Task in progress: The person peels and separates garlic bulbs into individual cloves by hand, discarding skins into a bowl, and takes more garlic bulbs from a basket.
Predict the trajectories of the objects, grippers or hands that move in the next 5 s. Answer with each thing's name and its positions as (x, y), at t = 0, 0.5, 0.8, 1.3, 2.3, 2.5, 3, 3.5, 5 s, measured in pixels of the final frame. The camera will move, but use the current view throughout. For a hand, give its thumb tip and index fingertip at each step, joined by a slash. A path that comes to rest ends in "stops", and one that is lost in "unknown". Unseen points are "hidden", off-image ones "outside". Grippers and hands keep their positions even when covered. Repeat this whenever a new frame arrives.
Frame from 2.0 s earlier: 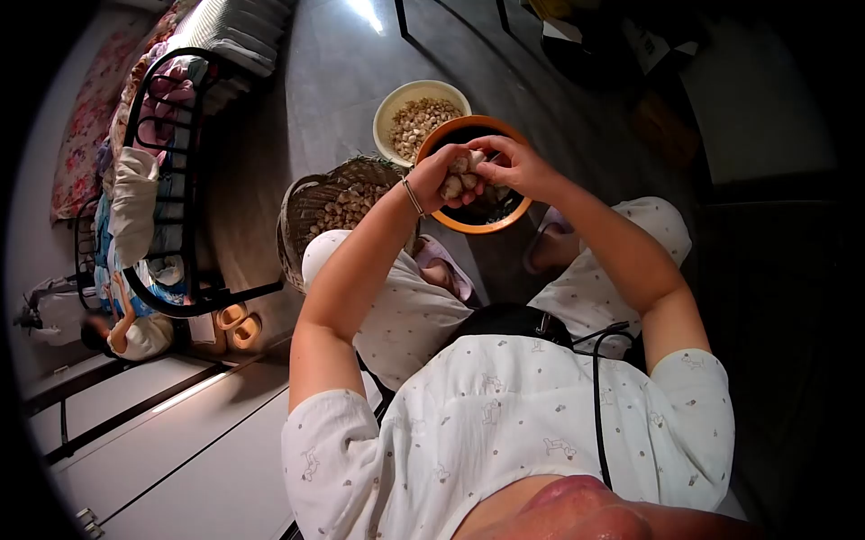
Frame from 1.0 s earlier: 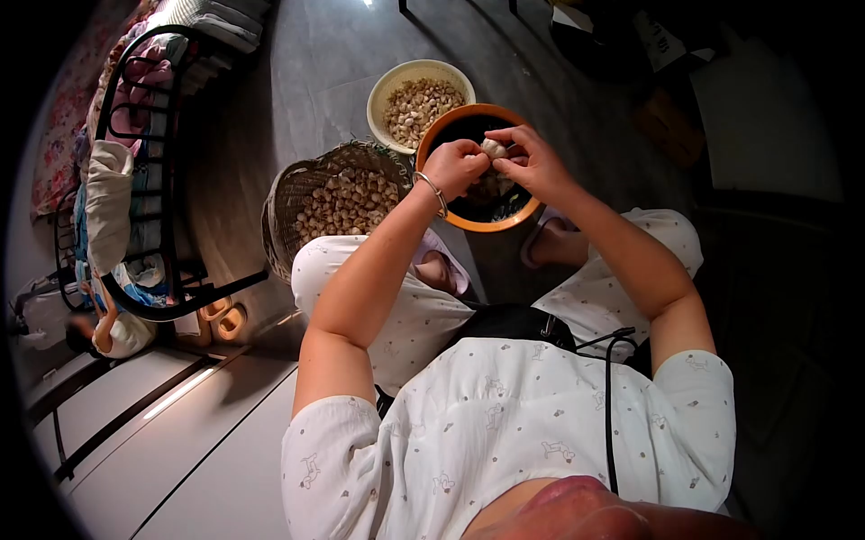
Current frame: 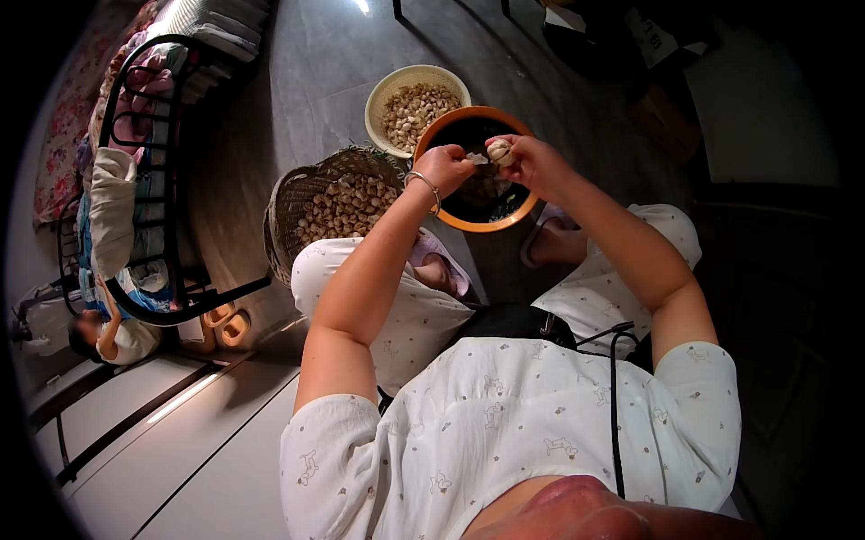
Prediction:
garlic bulb: (500, 153) (495, 154) (488, 153) (495, 158) (488, 164) (490, 168) (482, 167) (483, 160) (494, 161)
left hand: (470, 161)/(464, 162) (484, 159)/(479, 158) (496, 160)/(493, 155) (498, 166)/(496, 153) (496, 173)/(488, 158) (495, 177)/(489, 158) (488, 177)/(481, 162) (489, 167)/(482, 158) (495, 173)/(492, 152)
right hand: (510, 144)/(489, 141) (505, 145)/(488, 139) (494, 140)/(488, 140) (501, 137)/(496, 143) (486, 148)/(491, 152) (487, 144)/(493, 150) (484, 160)/(482, 160) (485, 148)/(486, 150) (500, 130)/(492, 143)

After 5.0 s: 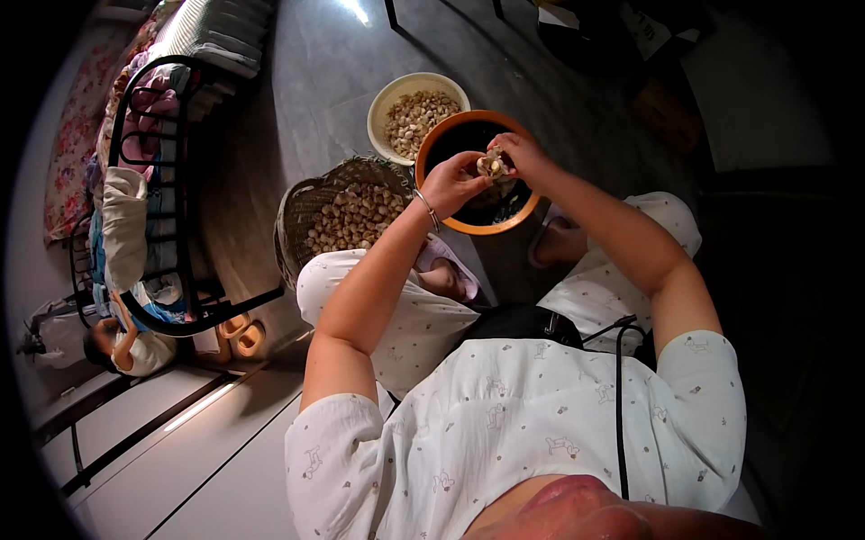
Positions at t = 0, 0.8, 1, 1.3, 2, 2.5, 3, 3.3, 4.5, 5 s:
garlic bulb: (491, 163) (472, 155) (473, 154) (473, 153) (476, 164) (486, 164) (474, 158) (470, 159) (476, 158) (477, 165)
left hand: (491, 175)/(487, 155) (477, 161)/(472, 152) (478, 160)/(472, 151) (475, 159)/(476, 151) (479, 165)/(481, 161) (486, 173)/(487, 158) (477, 164)/(471, 152) (478, 165)/(472, 154) (475, 158)/(474, 159) (476, 166)/(474, 169)
right hand: (495, 132)/(489, 146) (482, 142)/(488, 143) (485, 138)/(491, 144) (492, 140)/(494, 146) (478, 156)/(479, 158) (487, 135)/(487, 147) (488, 133)/(485, 137) (477, 150)/(479, 150) (478, 161)/(481, 154) (479, 168)/(482, 163)

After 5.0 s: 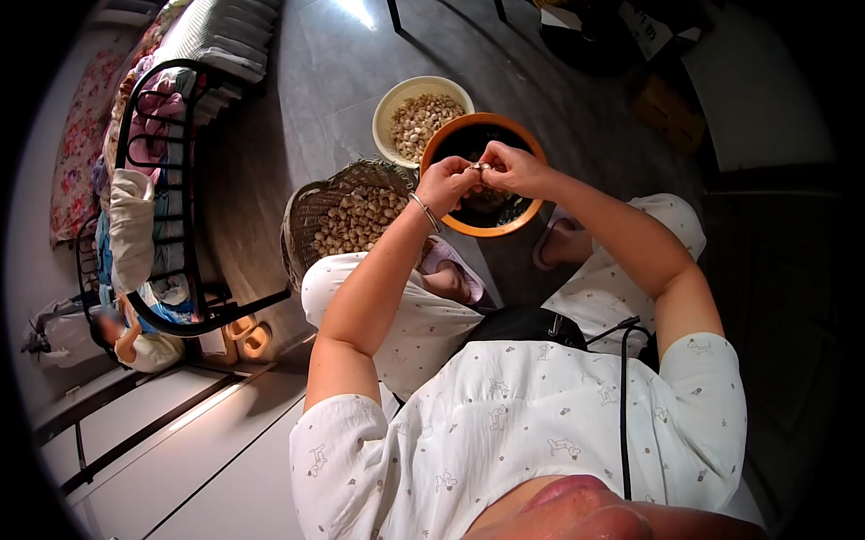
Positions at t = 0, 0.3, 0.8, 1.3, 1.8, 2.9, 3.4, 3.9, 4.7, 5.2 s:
left hand: (478, 169)/(477, 171) (479, 172)/(478, 174) (473, 168)/(478, 173) (467, 161)/(474, 157) (479, 163)/(478, 162) (467, 151)/(472, 157) (460, 145)/(465, 157) (469, 155)/(472, 165) (473, 157)/(472, 171) (466, 152)/(470, 161)
right hand: (482, 170)/(484, 166) (484, 174)/(486, 168) (487, 164)/(483, 164) (489, 150)/(484, 156) (479, 161)/(484, 158) (485, 153)/(481, 158) (485, 149)/(483, 157) (475, 168)/(482, 164) (488, 146)/(472, 152) (492, 142)/(477, 150)

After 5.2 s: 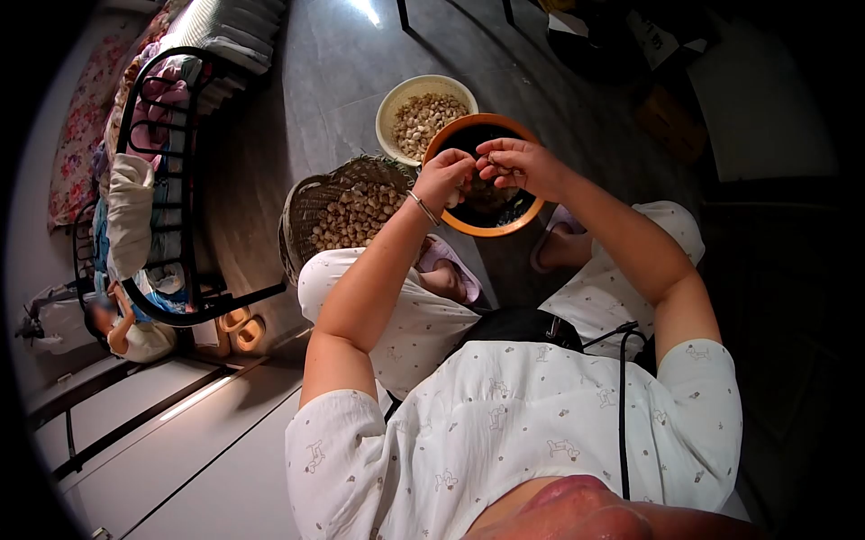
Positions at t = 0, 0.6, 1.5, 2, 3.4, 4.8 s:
garlic bulb: hidden (468, 166) (480, 155) (481, 155) (488, 168) (478, 162)
left hand: (471, 151)/(474, 160) (457, 139)/(482, 161) (479, 162)/(479, 172) (474, 163)/(476, 168) (480, 160)/(477, 152) (464, 155)/(461, 155)
right hand: (497, 142)/(482, 149) (481, 160)/(474, 157) (482, 153)/(480, 153) (486, 150)/(482, 159) (490, 148)/(487, 174) (484, 155)/(470, 159)

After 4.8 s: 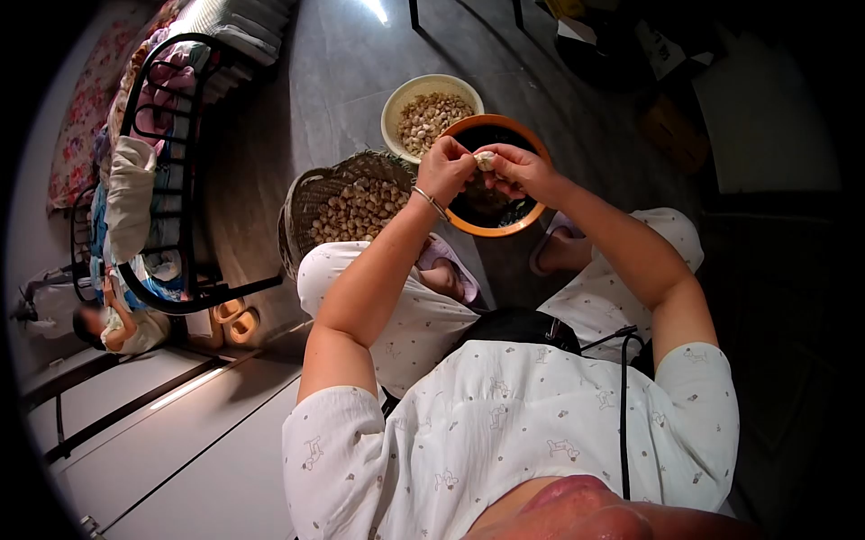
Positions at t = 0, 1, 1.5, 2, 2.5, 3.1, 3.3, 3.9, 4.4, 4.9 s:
garlic bulb: (485, 161) (493, 152) (491, 155) (494, 147) (500, 142) (493, 160) (495, 151) (495, 162) stops
left hand: (472, 153)/(468, 153) (476, 158)/(471, 157) (470, 158)/(463, 158) (481, 162)/(472, 160) (474, 167)/(482, 167) (488, 167)/(483, 166) (479, 168)/(475, 170) (484, 162)/(481, 155) (472, 149)/(468, 146) (476, 152)/(472, 147)
right hand: (492, 154)/(477, 157) (494, 152)/(490, 154) (497, 148)/(484, 152) (498, 146)/(486, 146) (505, 139)/(492, 138) (492, 161)/(485, 154) (496, 151)/(488, 149) (490, 168)/(490, 158) (488, 168)/(482, 154) (493, 163)/(483, 150)

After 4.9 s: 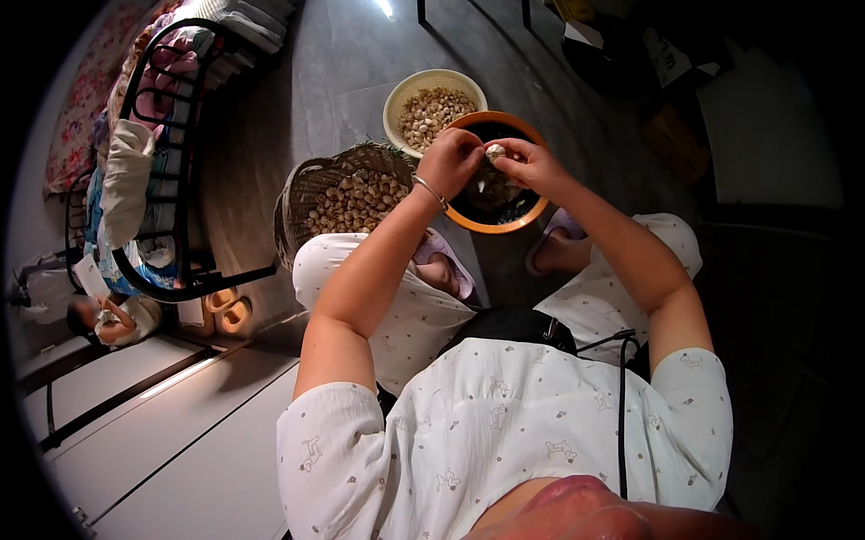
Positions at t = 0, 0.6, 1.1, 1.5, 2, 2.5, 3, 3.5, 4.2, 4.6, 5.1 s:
left hand: (479, 146)/(476, 141) (481, 150)/(477, 144) (467, 140)/(459, 144) (494, 149)/(491, 159) (490, 149)/(498, 170) (485, 146)/(500, 171) (483, 145)/(495, 166) (487, 146)/(495, 174) (493, 145)/(491, 181) (490, 146)/(489, 184) (493, 149)/(497, 182)

